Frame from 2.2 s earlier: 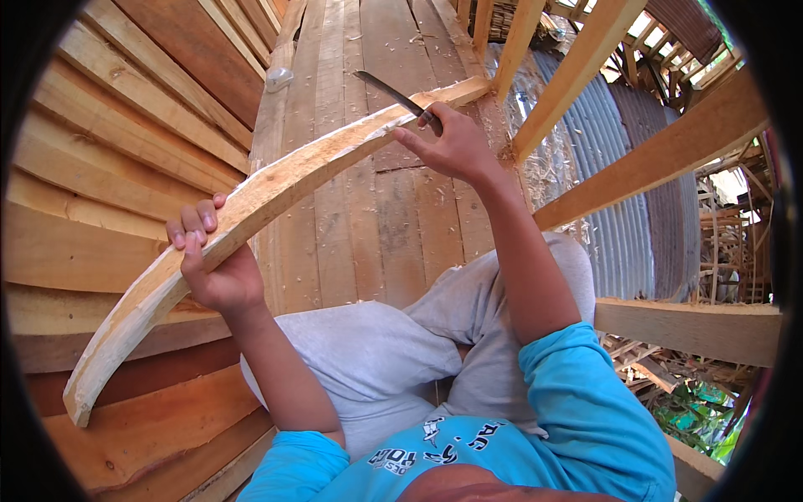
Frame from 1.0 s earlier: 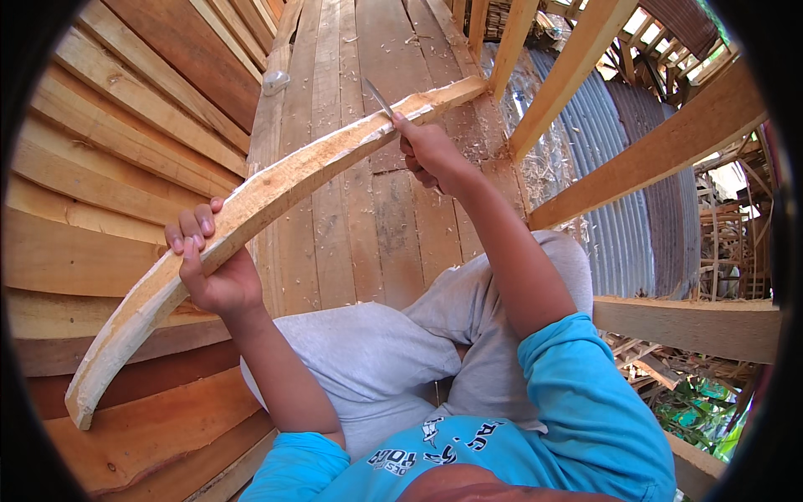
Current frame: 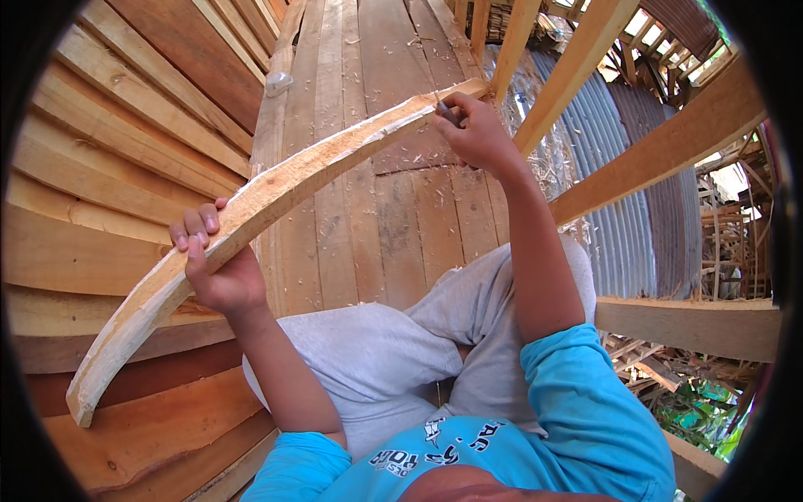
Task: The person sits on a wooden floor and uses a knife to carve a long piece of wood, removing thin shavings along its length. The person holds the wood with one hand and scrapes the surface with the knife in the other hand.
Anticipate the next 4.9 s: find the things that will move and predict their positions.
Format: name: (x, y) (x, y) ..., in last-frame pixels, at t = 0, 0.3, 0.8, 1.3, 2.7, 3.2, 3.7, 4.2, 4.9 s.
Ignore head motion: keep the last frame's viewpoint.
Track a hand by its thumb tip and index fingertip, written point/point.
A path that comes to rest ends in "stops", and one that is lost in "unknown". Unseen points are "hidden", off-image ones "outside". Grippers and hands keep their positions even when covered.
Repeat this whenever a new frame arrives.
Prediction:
long curved piece of wood: (280, 187) (281, 185) (285, 184) (286, 185) (289, 182) (297, 188) stops
knife with dark handle: (440, 105) (406, 119) (364, 138) (374, 132) (379, 124) (371, 134) (362, 140) (352, 160) (366, 148)
left hand: (195, 244)/(186, 243) (223, 218)/(212, 218) (231, 221)/(215, 224) (219, 224)/(216, 227) (239, 210)/(226, 215) (246, 222)/(231, 222) (248, 223)/(232, 223) (245, 236)/(236, 225) (252, 230)/(241, 222)
right hand: (438, 113)/(443, 119) (419, 125)/(425, 162) (400, 137)/(406, 169) (406, 127)/(413, 162) (414, 131)/(412, 163) (407, 137)/(410, 168) (400, 139)/(406, 168) (386, 150)/(397, 178) (412, 127)/(415, 156)

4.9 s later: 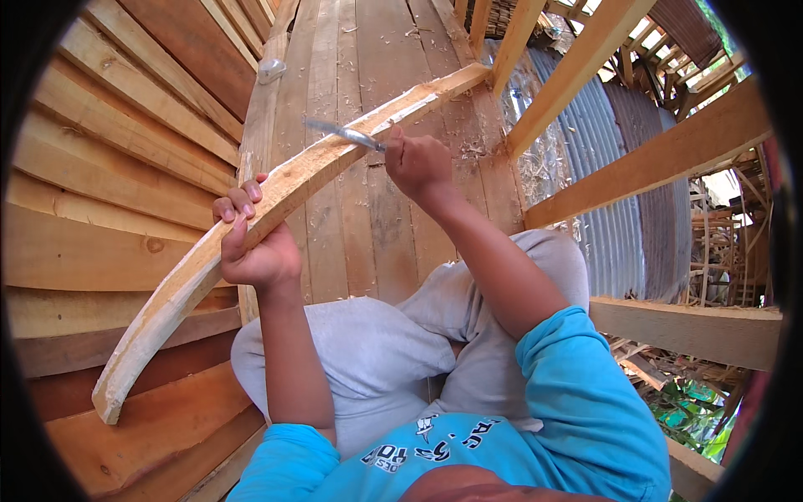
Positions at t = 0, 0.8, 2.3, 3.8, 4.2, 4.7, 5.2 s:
long curved piece of wood: (292, 181) (293, 183) (295, 188) (271, 205) (276, 199) stops
knife with dark handle: (359, 138) (383, 112) (384, 123) (429, 89) (402, 112) (400, 111) (418, 119)
left hand: (240, 222)/(229, 214) (245, 221)/(236, 218) (217, 237)/(210, 226) (231, 241)/(216, 231) stops
right hand: (408, 118)/(409, 148) (408, 122)/(412, 150) (427, 125)/(427, 152) (449, 97)/(446, 119) (411, 129)/(426, 149) (408, 121)/(429, 158) (436, 124)/(472, 157)

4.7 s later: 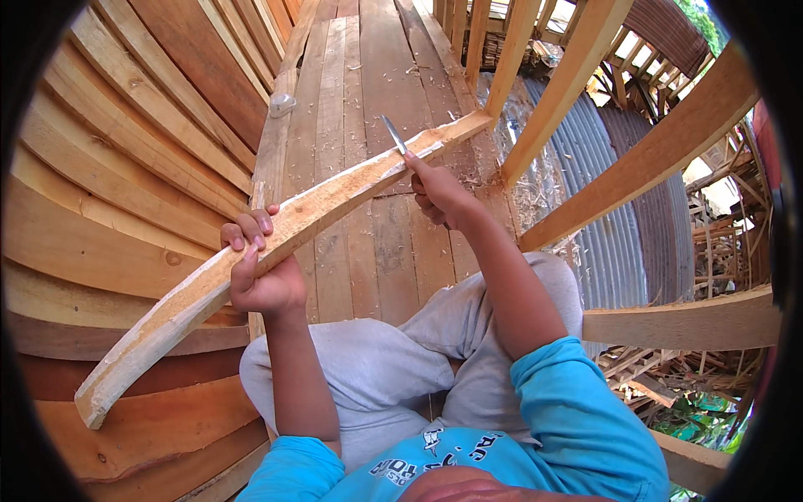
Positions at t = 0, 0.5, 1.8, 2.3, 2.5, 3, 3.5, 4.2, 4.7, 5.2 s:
long curved piece of wood: (292, 221) (294, 220) (294, 221) (295, 221) (294, 220) (299, 216) (294, 218) (284, 227) (291, 217) (262, 236)
knife with dark handle: (401, 146) (418, 152) (359, 182) (377, 172) (406, 152) (417, 142) (411, 148) (401, 156) (414, 143) (419, 143)
left hand: (254, 256)/(238, 244) (253, 256)/(239, 245) (248, 255)/(236, 250) (252, 253)/(238, 248) (253, 252)/(239, 247) (255, 252)/(240, 249) (253, 255)/(238, 248) (256, 251)/(240, 247) (254, 250)/(238, 244) (261, 240)/(245, 237)
right hand: (409, 154)/(428, 188) (433, 157)/(466, 185) (395, 180)/(399, 208) (421, 166)/(419, 190) (431, 161)/(428, 184) (436, 156)/(430, 179) (440, 152)/(439, 173) (432, 159)/(432, 181) (444, 154)/(443, 174) (446, 146)/(453, 166)

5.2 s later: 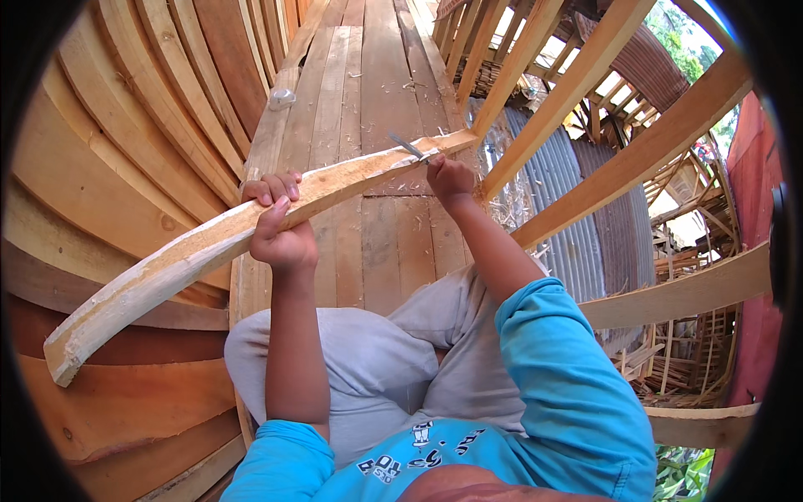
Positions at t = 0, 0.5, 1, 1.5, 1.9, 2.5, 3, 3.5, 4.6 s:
long curved piece of wood: (284, 203) (276, 210) (282, 208) (299, 197) (319, 189) stops
knife with dark handle: (413, 151) (416, 149) (490, 80) (441, 154) (421, 168) (417, 168) (437, 139) (441, 155) (448, 143)
right hand: (438, 156)/(441, 175) (438, 151)/(447, 166) (501, 94)/(510, 112) (453, 158)/(461, 183) (429, 189)/(444, 192) (429, 179)/(426, 193) (453, 156)/(452, 144) (454, 163)/(457, 180) (451, 158)/(451, 159)

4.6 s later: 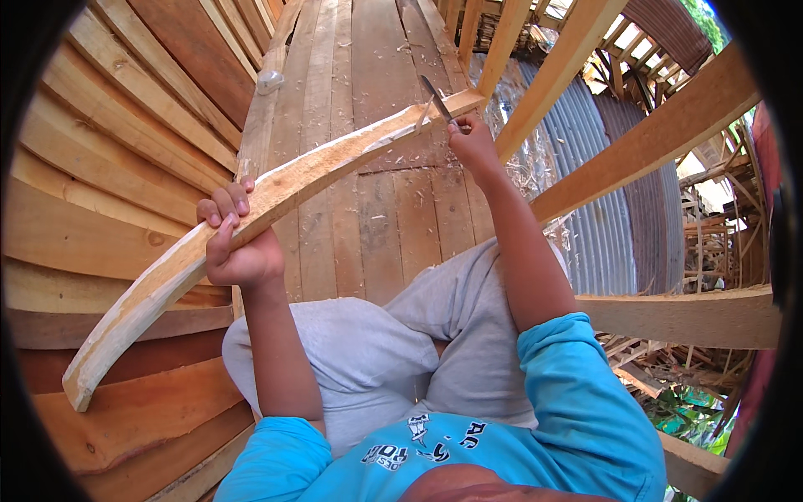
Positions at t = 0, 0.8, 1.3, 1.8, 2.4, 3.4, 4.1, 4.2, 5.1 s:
long curved piece of wood: (274, 193) (278, 190) (274, 192) (276, 194) (269, 197) (276, 195) (263, 200) (260, 201) (254, 204)
knife with dark handle: (443, 109) (405, 123) (440, 103) (356, 147) (383, 133) (378, 133) (384, 132) (379, 135) (388, 131)
right hand: (448, 125)/(449, 126) (420, 118)/(437, 148) (446, 116)/(444, 123) (393, 142)/(398, 172) (412, 139)/(414, 157) (407, 138)/(406, 162) (406, 140)/(409, 162) (404, 137)/(407, 161) (410, 141)/(412, 160)

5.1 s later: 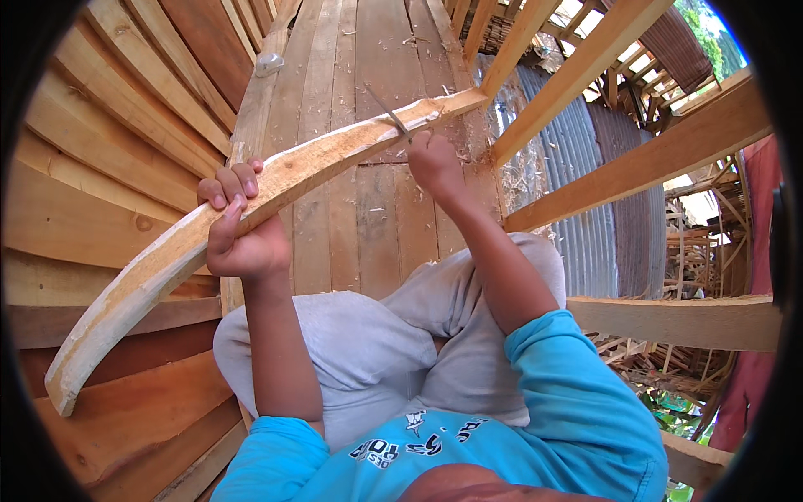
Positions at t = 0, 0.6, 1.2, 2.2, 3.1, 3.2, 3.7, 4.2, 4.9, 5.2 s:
long curved piece of wood: (263, 187) (260, 190) (253, 194) (253, 193) (266, 189) (265, 187) (244, 204) (254, 194) stops
knife with dark handle: (397, 122) (382, 130) (380, 135) (434, 114) (365, 150) (370, 148) (385, 131) (398, 123) (406, 118) (400, 124)
left hand: (236, 212)/(219, 204) (237, 213)/(216, 204) (235, 214)/(218, 207) (247, 215)/(225, 202) (241, 210)/(221, 202) (242, 210)/(224, 201) (216, 226)/(191, 206) (221, 225)/(201, 221) (240, 231)/(209, 208) (236, 226)/(208, 204)
right hand: (419, 134)/(417, 154) (414, 130)/(414, 157) (419, 134)/(419, 152) (455, 127)/(453, 147) (398, 142)/(402, 167) (397, 142)/(402, 165) (411, 136)/(413, 164) (429, 127)/(429, 150) (427, 123)/(424, 148) (421, 131)/(420, 153)

